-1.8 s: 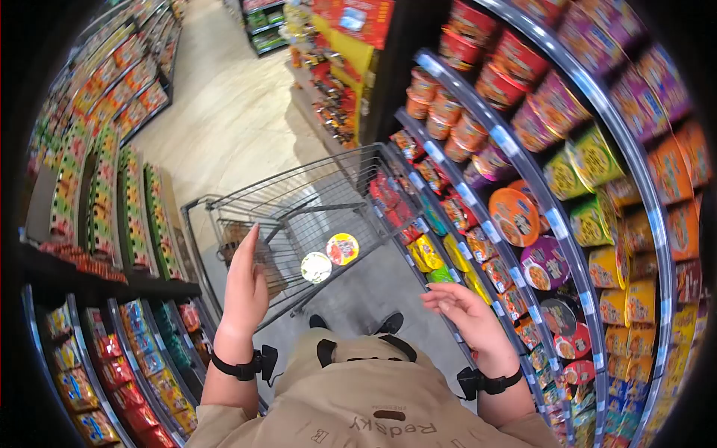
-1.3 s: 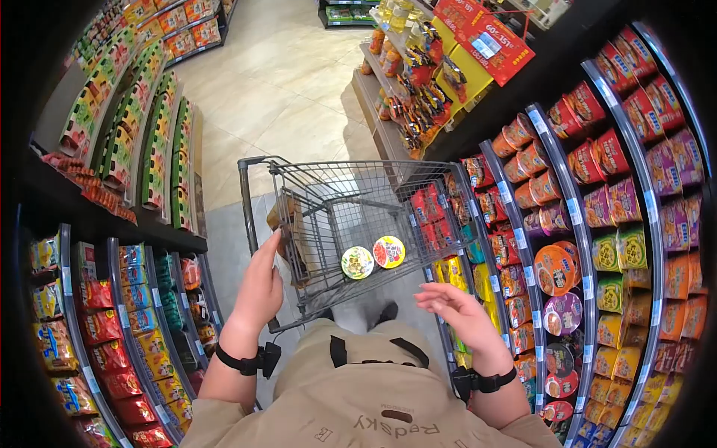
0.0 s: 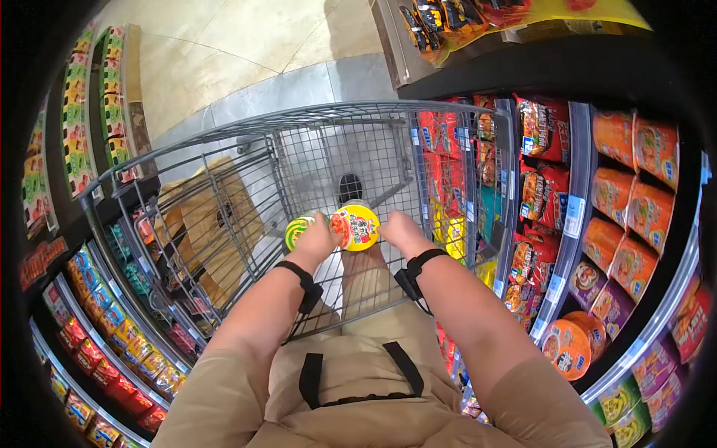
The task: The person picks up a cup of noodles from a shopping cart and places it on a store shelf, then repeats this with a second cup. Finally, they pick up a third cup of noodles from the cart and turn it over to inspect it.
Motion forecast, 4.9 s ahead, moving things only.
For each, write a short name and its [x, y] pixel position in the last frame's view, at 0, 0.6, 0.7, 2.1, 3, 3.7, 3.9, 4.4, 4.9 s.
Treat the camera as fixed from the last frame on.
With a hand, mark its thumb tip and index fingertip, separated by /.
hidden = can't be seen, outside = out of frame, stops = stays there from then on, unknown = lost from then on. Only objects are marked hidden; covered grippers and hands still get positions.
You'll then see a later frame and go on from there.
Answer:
yellow noodle cup: [356, 227] [358, 235] [357, 238] outside outside outside outside outside outside
left hand: [343, 235]/[323, 218] [341, 263]/[327, 238] [336, 272]/[325, 243] outside outside outside outside outside/[583, 447] outside/[579, 445]
right hand: [375, 229]/[388, 225] [371, 223]/[382, 231] [372, 225]/[382, 234] outside outside outside outside outside outside

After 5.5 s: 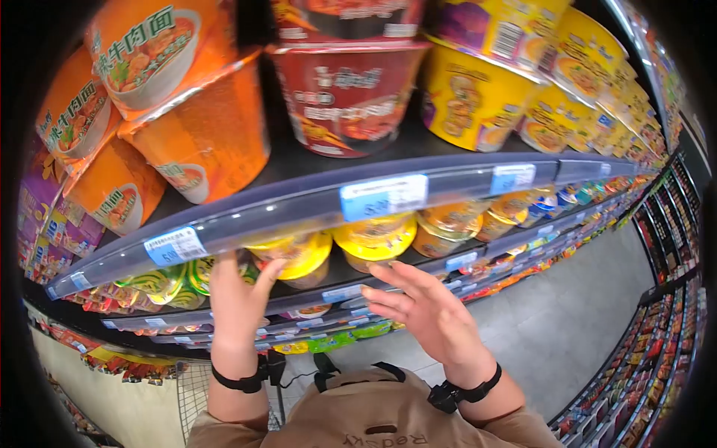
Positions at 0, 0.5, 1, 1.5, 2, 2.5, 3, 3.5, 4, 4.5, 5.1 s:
green striped noodle cup: [267, 447] [267, 447] [267, 447] [267, 447] [267, 447] [267, 447] [267, 447] [267, 447] outside outside outside
left hand: [271, 261]/[245, 234] [275, 399]/[276, 384] outside outside outside outside outside outside outside outside unknown
right hand: [454, 311]/[398, 259] [415, 353]/[411, 332] [346, 420]/[315, 399] outside outside outside [248, 441]/[252, 439] [262, 444]/[267, 439] [248, 446]/[253, 433] outside outside

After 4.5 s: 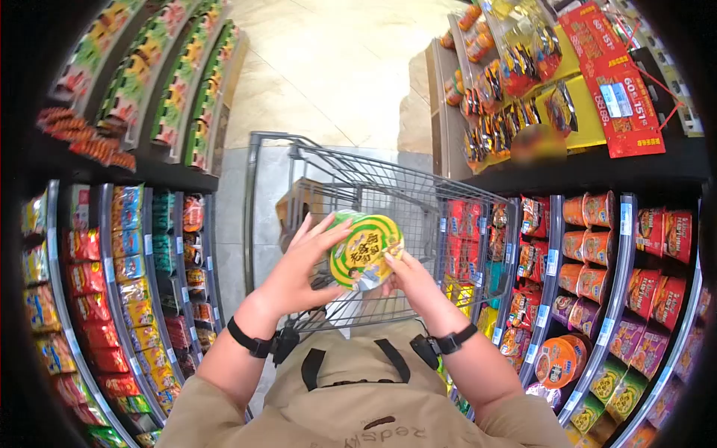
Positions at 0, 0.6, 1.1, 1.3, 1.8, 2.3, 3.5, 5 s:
green striped noodle cup: [365, 251] [310, 383] [392, 420] [428, 434] outside outside outside [600, 433]
left hand: [343, 283]/[348, 227] [286, 430]/[259, 285] [366, 446]/[381, 364] outside/[436, 415] outside/[462, 436] outside outside/[554, 436] [595, 434]/[617, 412]
right hand: [388, 254]/[377, 256] [341, 416]/[359, 371] [382, 446]/[433, 396] outside/[447, 420] outside/[470, 446] outside outside outside/[593, 446]

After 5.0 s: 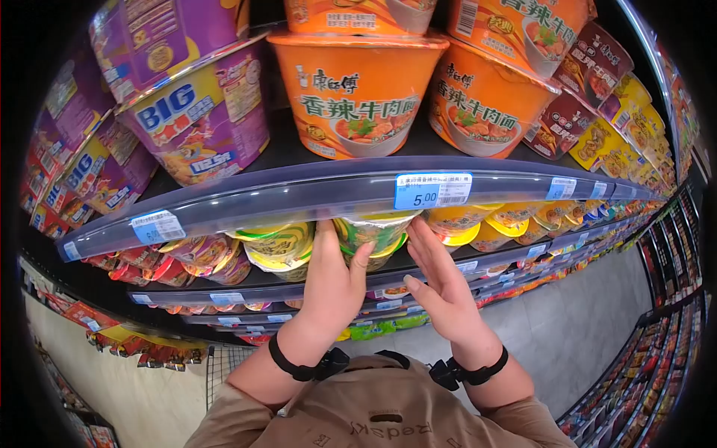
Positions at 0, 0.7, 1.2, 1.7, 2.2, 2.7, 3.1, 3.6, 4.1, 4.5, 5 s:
left hand: [377, 248]/[325, 202] [379, 263]/[327, 202] [347, 272]/[325, 214] [348, 274]/[327, 219] [355, 296]/[331, 235] [360, 290]/[325, 235] [342, 318]/[332, 270] [322, 410]/[322, 394] outside outside outside
right hand: [405, 286]/[417, 220] [404, 279]/[420, 213] [422, 303]/[432, 233] [424, 302]/[439, 230] [415, 284]/[426, 217] [403, 300]/[415, 234] [450, 328]/[449, 272] [527, 355]/[517, 342] [532, 374]/[523, 367] [539, 369]/[530, 362] [516, 357]/[505, 353]

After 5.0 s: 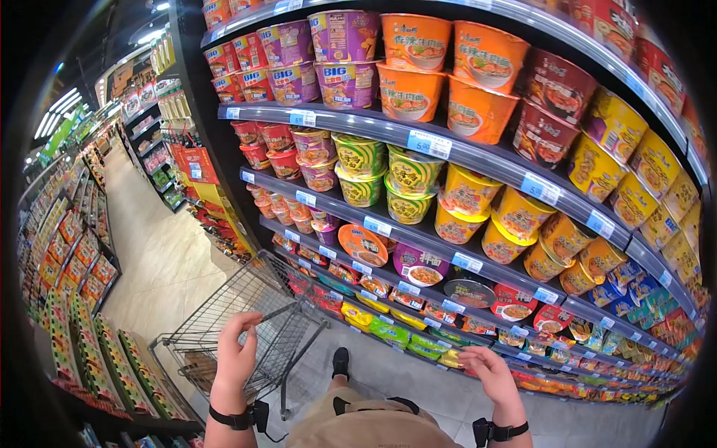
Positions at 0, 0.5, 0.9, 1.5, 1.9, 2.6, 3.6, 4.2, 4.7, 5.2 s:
green striped noodle cup: [358, 155] [358, 155] [358, 155] [352, 156] [341, 202] [316, 328] [180, 391] [203, 360] [252, 354] [266, 366]
left hand: [252, 329]/[258, 317] [280, 235]/[286, 220] [322, 179]/[327, 148] [320, 180]/[322, 146] [311, 227]/[310, 192] [282, 347]/[280, 322] [169, 403]/[167, 391] [191, 369]/[192, 363] [248, 362]/[250, 366] [260, 372]/[264, 374]
right hand: [473, 360]/[465, 350] [404, 245]/[396, 231] [361, 188]/[358, 171] [362, 185]/[359, 171] [378, 246]/[386, 206] [363, 356]/[351, 313] [185, 390]/[188, 376] [208, 350]/[214, 349] [244, 340]/[252, 344] [268, 361]/[272, 362]

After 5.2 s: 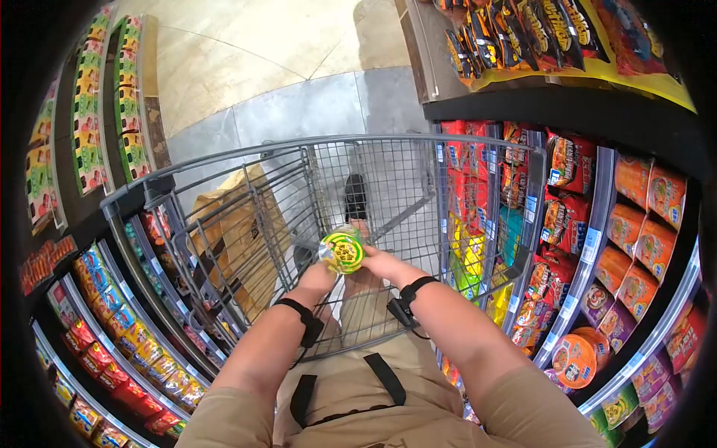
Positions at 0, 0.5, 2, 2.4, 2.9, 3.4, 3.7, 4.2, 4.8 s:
green striped noodle cup: [599, 447] [599, 447] [599, 447] [599, 447] [599, 447] [599, 447] [595, 447] outside outside
left hand: [332, 271]/[331, 264] [261, 294]/[260, 268] [379, 444]/[391, 435] outside/[498, 444] outside/[558, 447] outside/[620, 440] outside/[612, 436] outside outside
right hand: [355, 260]/[353, 247] [376, 263]/[370, 250] [475, 421]/[475, 412] [493, 430]/[496, 423] outside outside outside outside outside

